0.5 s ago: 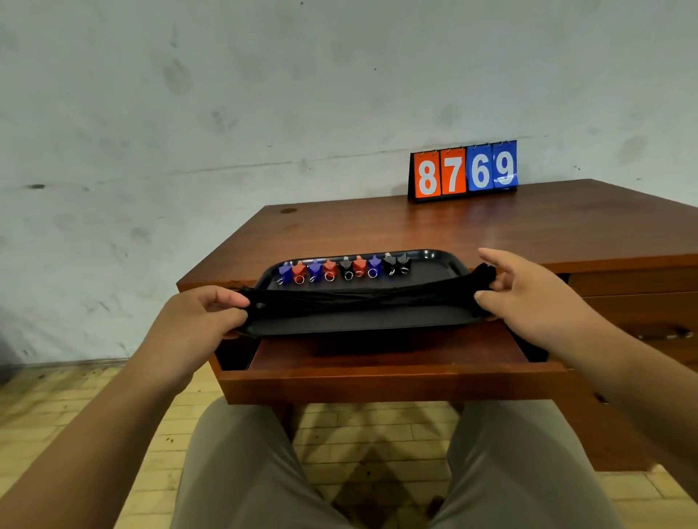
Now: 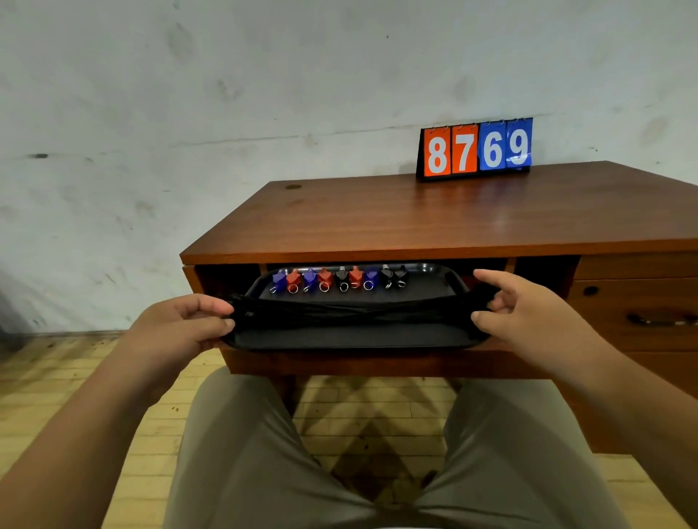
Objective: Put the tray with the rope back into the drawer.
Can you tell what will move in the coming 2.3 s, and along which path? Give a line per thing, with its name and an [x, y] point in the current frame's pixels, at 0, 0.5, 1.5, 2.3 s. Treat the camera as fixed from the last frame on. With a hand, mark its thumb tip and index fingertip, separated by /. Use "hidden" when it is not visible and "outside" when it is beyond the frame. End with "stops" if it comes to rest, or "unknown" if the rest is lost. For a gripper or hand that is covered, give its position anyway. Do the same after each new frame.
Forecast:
left hand: [226, 325]/[231, 315] [251, 334]/[256, 316] [269, 315]/[273, 305] [278, 317]/[278, 315]
right hand: [473, 312]/[477, 262] [461, 317]/[471, 278] [451, 308]/[468, 282] [441, 316]/[468, 276]

